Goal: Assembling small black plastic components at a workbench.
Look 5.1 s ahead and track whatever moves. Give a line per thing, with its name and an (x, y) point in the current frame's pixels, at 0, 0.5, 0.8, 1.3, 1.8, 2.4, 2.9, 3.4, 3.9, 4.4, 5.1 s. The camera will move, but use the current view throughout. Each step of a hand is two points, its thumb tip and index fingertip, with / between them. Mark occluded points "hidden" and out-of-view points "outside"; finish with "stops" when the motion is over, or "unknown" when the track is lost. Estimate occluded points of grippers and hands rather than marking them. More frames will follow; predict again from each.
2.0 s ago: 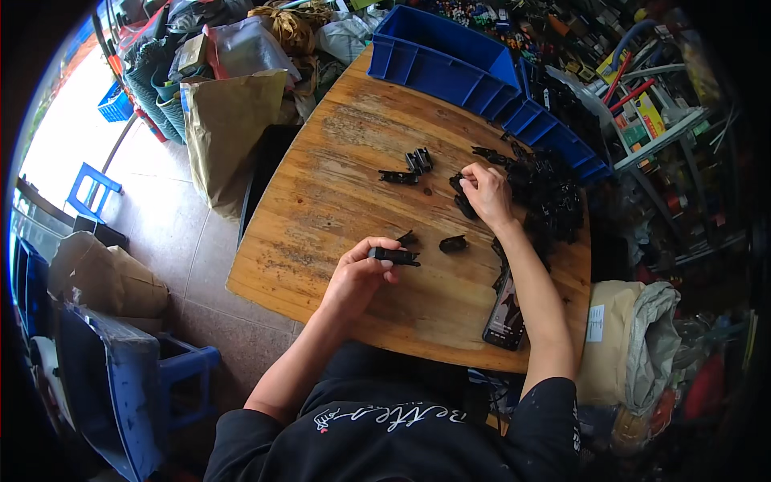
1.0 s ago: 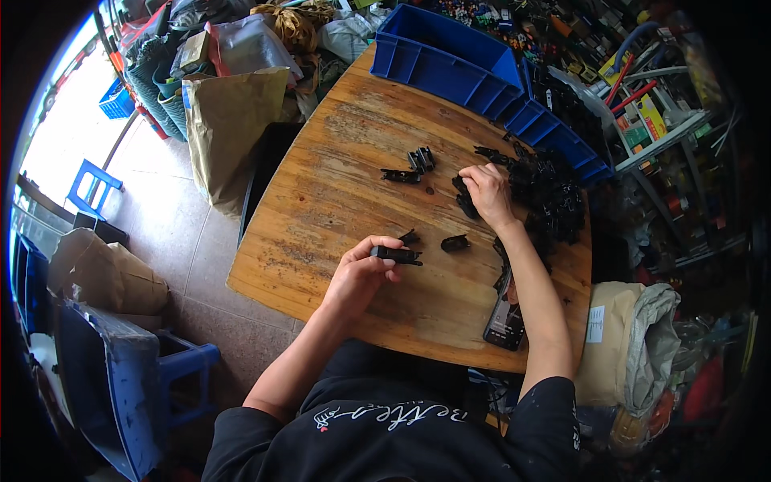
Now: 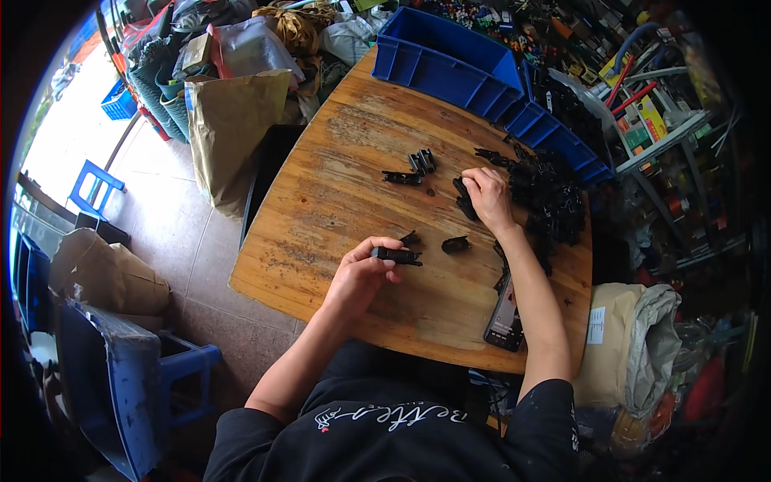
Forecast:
black plastic clip body: (396, 255) (404, 255) (403, 259) (406, 267) (423, 275) (404, 296) (392, 281) (403, 292) (409, 293) (383, 291) (359, 294)
short black plastic cover: (461, 186) (487, 191) (429, 287) (435, 284) (435, 283) (421, 301) (406, 286) (413, 303) (416, 301) hidden hidden
black plastic clip body: (408, 240) (408, 240) (408, 240) (408, 240) (408, 240) (408, 240) (408, 240) (408, 240) (408, 240) (408, 240) (388, 276)
left hand: (388, 263)/(398, 243) (395, 265)/(404, 241) (398, 272)/(403, 246) (399, 277)/(402, 251) (414, 286)/(418, 259) (406, 295)/(402, 272) (383, 280)/(392, 268) (409, 291)/(407, 268) (400, 278)/(408, 271) (361, 257)/(391, 266) (379, 274)/(385, 264)
right hand: (465, 180)/(466, 177) (490, 192)/(482, 189) (444, 288)/(434, 287) (446, 292)/(440, 287) (439, 289)/(444, 276) (437, 301)/(424, 294) (419, 290)/(412, 285) (425, 316)/(415, 291) (420, 310)/(413, 290) (426, 283)/(421, 272) (433, 272)/(436, 255)

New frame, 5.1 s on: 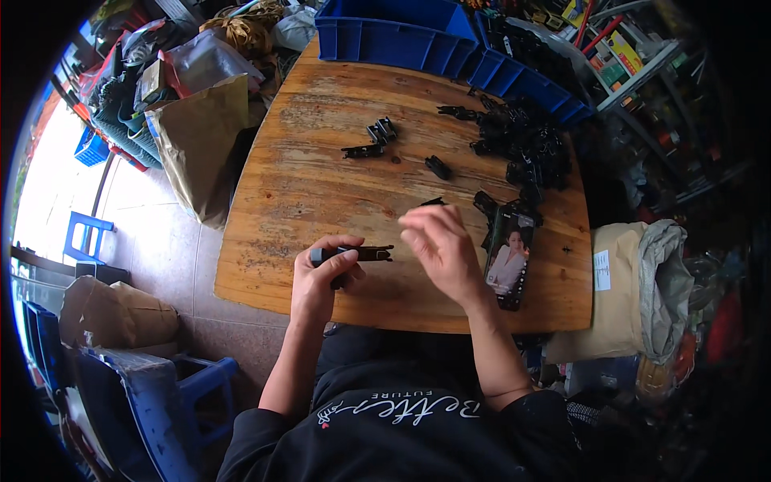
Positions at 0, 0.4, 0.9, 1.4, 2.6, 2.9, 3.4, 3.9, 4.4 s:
black plastic clip body: (355, 254) (348, 243) (380, 255) (384, 258) (338, 276) (342, 279) hidden hidden hidden
short black plastic cover: (432, 204) (415, 224) (406, 267) (406, 266) hidden hidden hidden hidden hidden
black plastic clip body: (363, 152) (363, 152) (363, 152) (363, 152) (356, 248) (369, 237) (393, 249) (385, 268) (382, 273)
short black plastic cover: (438, 167) (438, 167) (438, 167) (438, 167) (438, 167) (428, 179) (405, 266) (404, 275) (404, 279)
left hand: (352, 254)/(358, 243) (348, 250)/(347, 229) (385, 270)/(382, 239) (395, 271)/(388, 240) (339, 247)/(345, 237) (349, 252)/(351, 230) (384, 262)/(380, 243) (389, 264)/(373, 248) (382, 267)/(371, 253)
right hand: (411, 242)/(409, 223) (421, 236)/(424, 229) (417, 259)/(413, 263) (414, 260)/(412, 260) (370, 260)/(373, 229) (433, 194)/(433, 187) (422, 262)/(410, 261) (417, 280)/(415, 248) (408, 284)/(399, 273)

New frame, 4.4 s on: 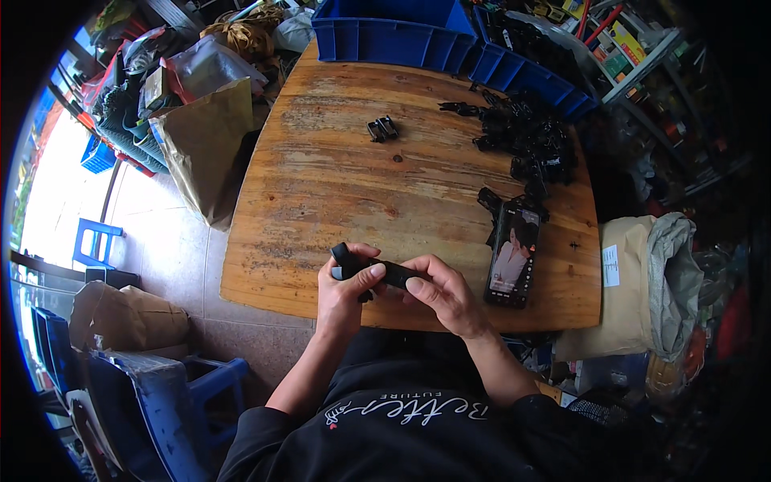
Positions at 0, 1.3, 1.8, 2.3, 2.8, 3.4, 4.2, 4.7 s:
black plastic clip body: (459, 108) (459, 108) (454, 105) (418, 189) (391, 211) (392, 209) (366, 195) (378, 200)
short black plastic cover: hidden hidden hidden hidden (432, 177) (411, 267) stops
black plastic clip body: hidden hidden hidden hidden hidden (459, 153) (419, 225) (419, 225)
left hand: (383, 266)/(373, 252) (368, 224)/(382, 217) (381, 228)/(392, 223) (400, 234)/(392, 204) (404, 230)/(385, 189) (399, 226)/(396, 208) (379, 213)/(376, 198) (385, 219)/(384, 205)
right hand: (410, 283)/(401, 272) (568, 58)/(582, 59) (456, 113)/(452, 94) (411, 202)/(426, 187) (408, 189)/(429, 181) (485, 159)/(482, 145) (404, 186)/(398, 175) (494, 118)/(489, 105)

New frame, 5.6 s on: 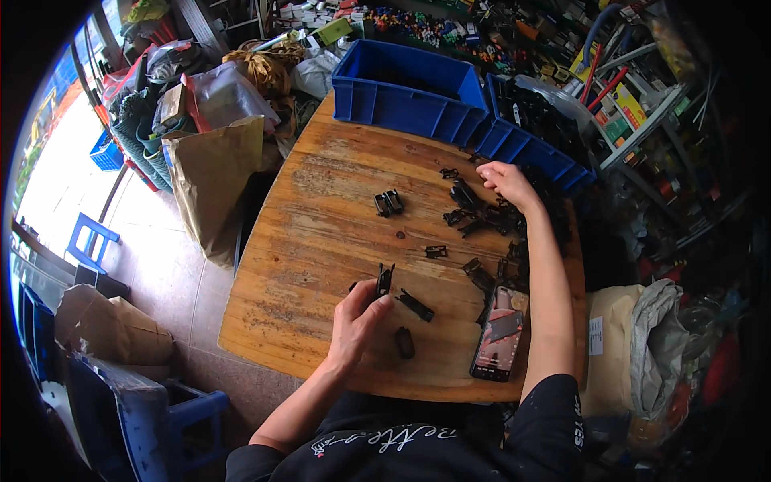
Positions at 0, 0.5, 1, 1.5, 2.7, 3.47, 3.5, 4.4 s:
black plastic clip body: (383, 283) (386, 279) (355, 266) (390, 298) (370, 295) (390, 345) (388, 345) (361, 315)
small black plastic insert: (436, 252) (436, 252) (442, 254) (424, 328) hidden hidden hidden hidden
black plastic clip body: (463, 196) (447, 203) stops
left hand: (385, 298)/(386, 286) (384, 291)/(384, 274) (355, 278)/(353, 259) (378, 306)/(384, 286) (362, 311)/(363, 287) (401, 352)/(401, 328) (399, 352)/(399, 328) (376, 303)/(384, 287)
right hand: (484, 172)/(478, 173) (501, 217)/(498, 211) (445, 260)/(447, 248) (439, 330)/(438, 323) (404, 342)/(411, 320) (416, 358)/(402, 335) (412, 360)/(403, 335) (411, 321)/(419, 296)

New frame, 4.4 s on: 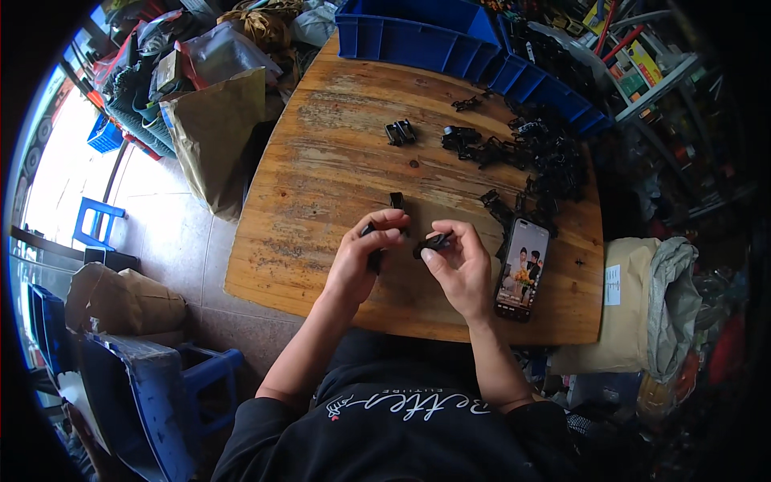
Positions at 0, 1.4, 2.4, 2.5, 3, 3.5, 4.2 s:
black plastic clip body: (434, 243) (410, 247) (393, 238) (394, 234) (407, 240) (411, 243) (400, 259)
short black plastic cover: hidden hidden (458, 157) (463, 152) (428, 246) (429, 250) (424, 260)
left hand: (388, 235)/(396, 218) (412, 261)/(406, 236) (385, 250)/(383, 229) (386, 250)/(383, 225) (405, 260)/(399, 229) (407, 261)/(401, 229) (398, 260)/(396, 242)
right hand: (426, 253)/(434, 227) (433, 239)/(442, 230) (467, 164)/(469, 157) (469, 164)/(471, 156) (429, 243)/(442, 253) (430, 252)/(445, 260) (425, 261)/(414, 262)

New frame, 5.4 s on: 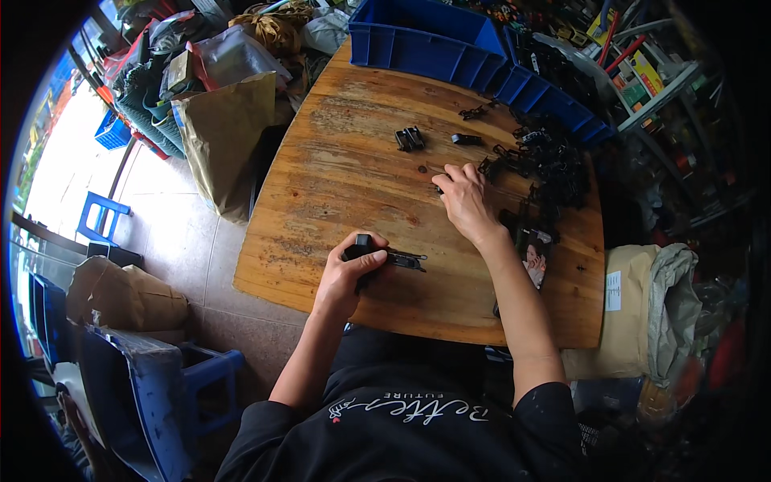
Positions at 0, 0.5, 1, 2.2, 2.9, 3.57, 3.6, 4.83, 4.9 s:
black plastic clip body: (401, 259) (392, 245) (384, 241) (386, 236) (415, 253) (397, 269) (398, 269) hidden hidden
short black plastic cover: (441, 190) (458, 221) (419, 239) (413, 242) (423, 268) (415, 278) (416, 278) hidden hidden
left hand: (383, 251)/(379, 243) (370, 244)/(369, 234) (364, 242)/(362, 230) (362, 244)/(363, 228) (400, 263)/(397, 245) (404, 274)/(391, 256) (403, 273)/(392, 256) (419, 209)/(406, 188) (420, 213)/(407, 194)
right hand: (444, 195)/(439, 176) (474, 203)/(448, 198) (443, 231)/(447, 213) (421, 255)/(418, 229) (430, 277)/(428, 266) (417, 282)/(415, 271) (417, 282)/(415, 272) (599, 82)/(599, 89) (603, 78)/(606, 85)

